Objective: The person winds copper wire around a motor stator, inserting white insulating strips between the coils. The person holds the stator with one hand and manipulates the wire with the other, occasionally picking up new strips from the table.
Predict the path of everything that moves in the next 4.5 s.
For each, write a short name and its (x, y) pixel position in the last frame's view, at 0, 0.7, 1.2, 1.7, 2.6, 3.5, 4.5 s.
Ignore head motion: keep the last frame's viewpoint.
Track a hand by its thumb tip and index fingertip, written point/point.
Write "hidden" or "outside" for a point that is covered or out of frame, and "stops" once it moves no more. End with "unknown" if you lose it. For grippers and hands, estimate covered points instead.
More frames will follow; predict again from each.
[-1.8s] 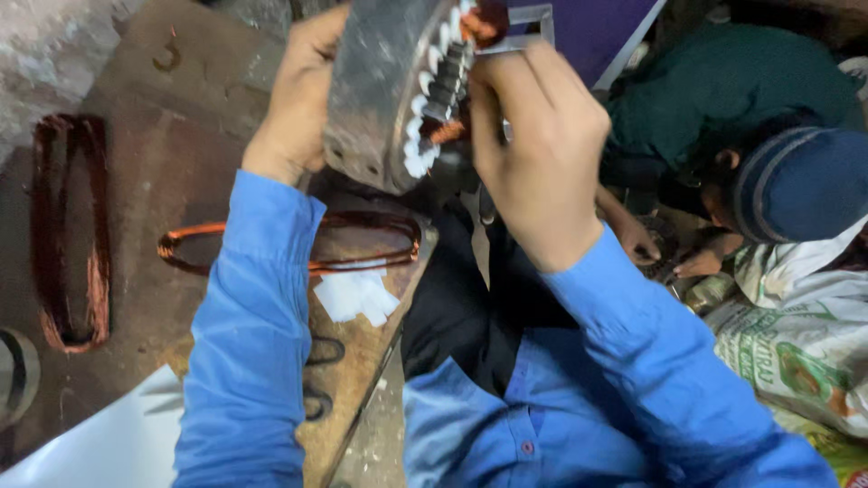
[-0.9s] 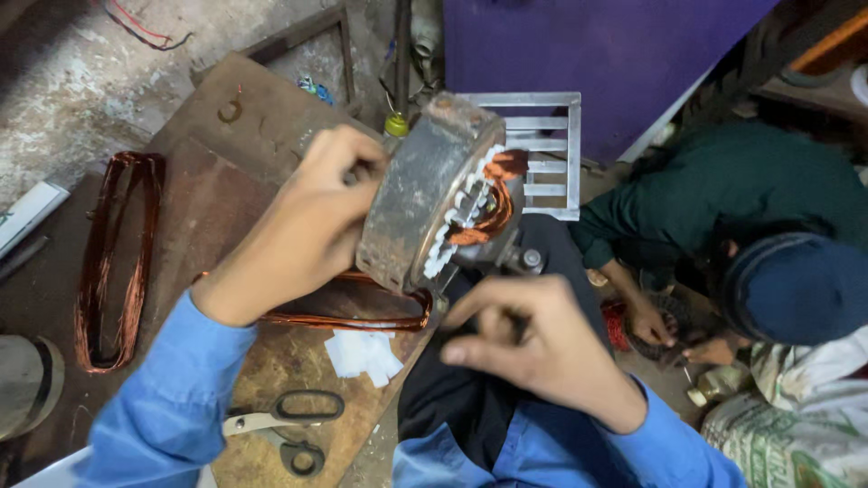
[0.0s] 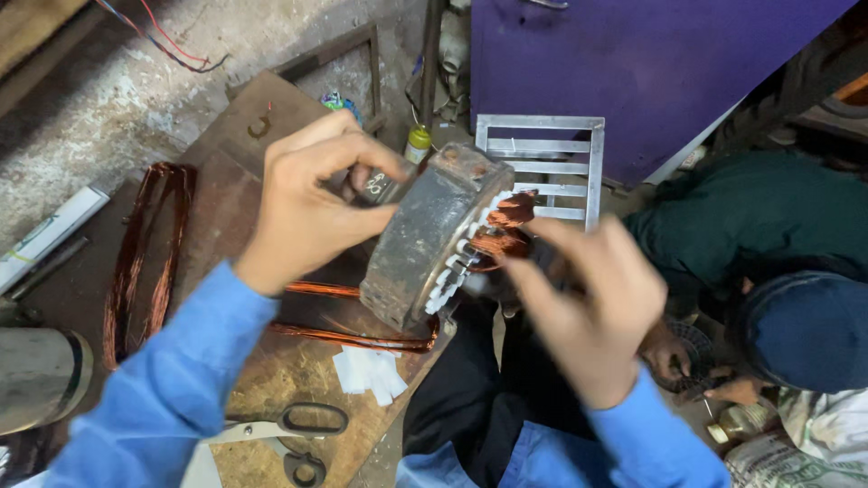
metal motor stator: (437, 237) (457, 255) (440, 238) (445, 243) (440, 268) (444, 258) (460, 254)
left hand: (403, 199)/(390, 177) (407, 251)/(413, 233) (437, 257)/(434, 224) (430, 258)/(419, 229) (396, 259)/(406, 240) (414, 254)/(417, 229) (399, 248)/(403, 235)
right hand: (496, 255)/(518, 230) (480, 296)/(492, 295) (462, 286)/(484, 266) (470, 285)/(485, 268) (474, 292)/(485, 278) (462, 292)/(489, 269) (473, 285)/(487, 284)

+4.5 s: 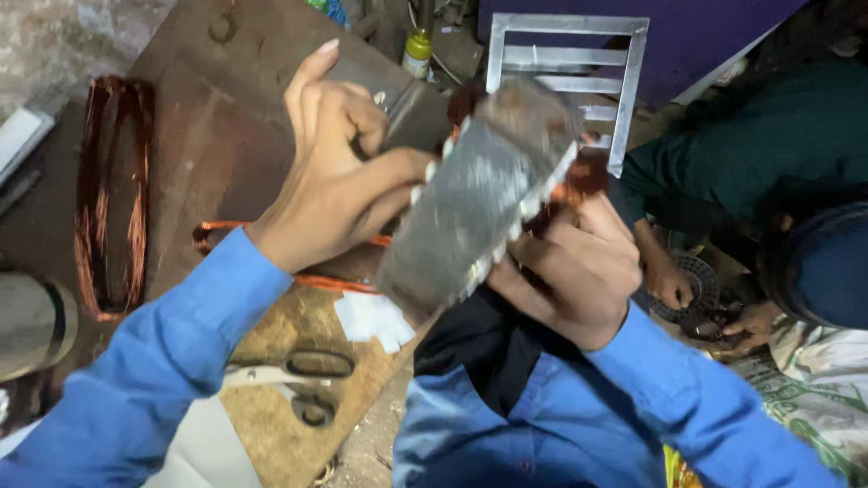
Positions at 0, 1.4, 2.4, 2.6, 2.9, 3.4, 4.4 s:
metal motor stator: (481, 197) (480, 143) (457, 200) (457, 212) (461, 218) (453, 204) (490, 175)
white insulating strip: hidden (501, 356) (526, 240) (539, 242) (537, 253) hidden hidden
left hand: (407, 188)/(413, 172) (508, 385)/(502, 352) (430, 254)/(428, 156) (450, 209)/(445, 192) (448, 218)/(444, 205) (458, 219)/(447, 197) (475, 227)/(466, 185)
right hand: (498, 235)/(515, 236) (511, 366)/(510, 339) (526, 241)/(538, 222) (525, 233)/(546, 216) (515, 243)/(532, 224) (498, 241)/(515, 214) (532, 239)/(549, 230)

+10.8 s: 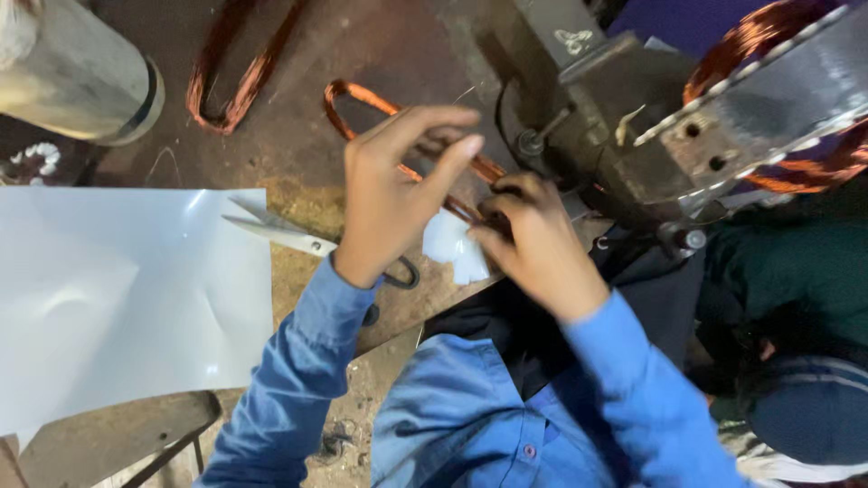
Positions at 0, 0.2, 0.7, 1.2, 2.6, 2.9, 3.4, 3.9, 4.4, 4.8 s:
metal motor stator: (766, 102) (766, 102) (766, 102) (766, 102) (766, 102) (757, 117) (671, 125) (691, 120) (712, 122) (717, 120)
copper wire coil: (420, 152) (431, 133) (530, 287) (647, 376) (758, 231) (740, 207) (678, 223) (681, 227) (717, 206) (704, 251)
left hand: (476, 140)/(470, 110) (430, 167)/(416, 116) (367, 246)/(380, 204) (479, 305)/(491, 338) (591, 125)/(578, 137) (687, 109)/(700, 75) (590, 59)/(651, 42) (636, 74)/(653, 63) (629, 102)/(662, 83) (614, 125)/(665, 99)
right hand: (484, 234)/(492, 202) (506, 189)/(514, 173) (487, 342)/(483, 327) (833, 443)/(808, 456) (807, 281)/(824, 264) (739, 220)/(789, 205) (777, 205)/(795, 194) (779, 200)/(795, 179) (778, 174)/(816, 167) (722, 230)/(753, 218)

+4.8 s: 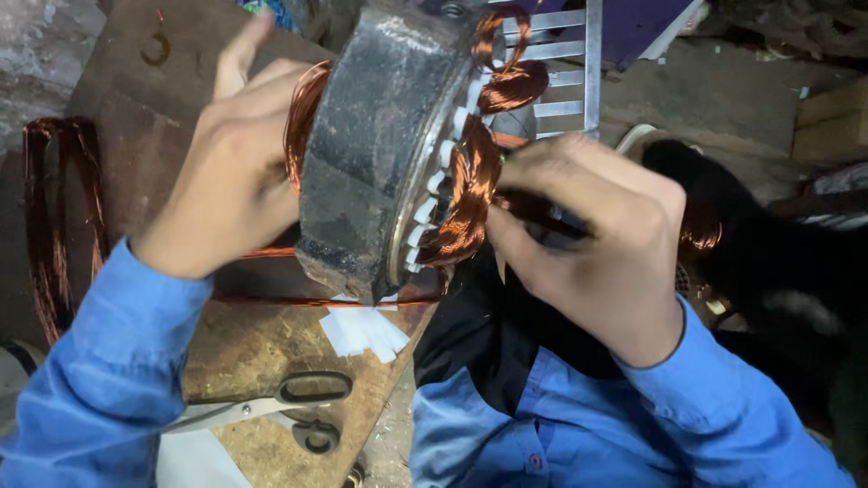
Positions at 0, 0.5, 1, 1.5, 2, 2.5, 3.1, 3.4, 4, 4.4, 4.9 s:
metal motor stator: (391, 152) (421, 152) (436, 150) (436, 150) (436, 150) (403, 137) (438, 118) (435, 127) (412, 155) stops
copper wire coil: (542, 210) (594, 186) (616, 186) stops
white insulating strip: hidden hidden hidden (413, 339) (472, 368) (496, 302) (534, 197) hidden hidden hidden hidden
white insulating strip: hidden hidden hidden hidden hidden hidden hidden hidden hidden (425, 336) (381, 313)
left hand: (357, 172)/(372, 128) (352, 210)/(337, 192) (386, 377)/(376, 363) (415, 349)/(413, 332) (467, 390)/(448, 370) (444, 272)/(378, 171) (457, 271)/(407, 178) (454, 269)/(400, 184) (204, 409)/(249, 297) (419, 353)/(426, 341) (360, 345)/(359, 336)
right hand: (512, 211)/(522, 190) (488, 251)/(505, 236) (435, 335)/(424, 324) (425, 341)/(423, 320) (486, 368)/(485, 353) (488, 179)/(502, 157) (551, 204)/(565, 197) (504, 211)/(514, 185) (431, 368)/(414, 350) (444, 338)/(437, 315) (412, 330)/(404, 297)

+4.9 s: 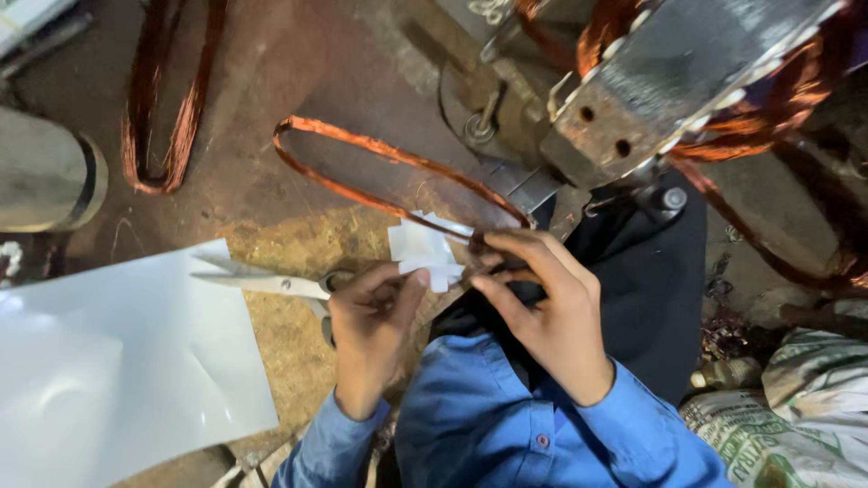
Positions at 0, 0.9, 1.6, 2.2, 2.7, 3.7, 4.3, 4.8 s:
metal motor stator: (692, 81) (692, 81) (557, 102) (546, 100) (541, 101) (511, 46) (535, 72) (508, 64)
copper wire coil: (766, 210) (766, 210) (766, 210) (766, 210) (766, 210) (652, 215) (634, 223) (653, 250)
white insulating strip: (450, 252) (389, 182) stops
white insulating strip: (423, 271) (534, 324) (746, 137) (773, 158) hidden hidden hidden hidden
left hand: (421, 273)/(421, 265) (534, 333)/(518, 307) (550, 39)/(525, 11) (551, 63)/(528, 18) (530, 74)/(514, 18) (485, 72)/outside (508, 93)/outside (500, 74)/outside
right hand: (484, 275)/(492, 242) (545, 331)/(550, 317) (769, 140)/(778, 138) (762, 145)/(777, 121) (748, 141)/(764, 101) (649, 348)/(653, 316) (619, 358)/(635, 302) (624, 407)/(647, 379)

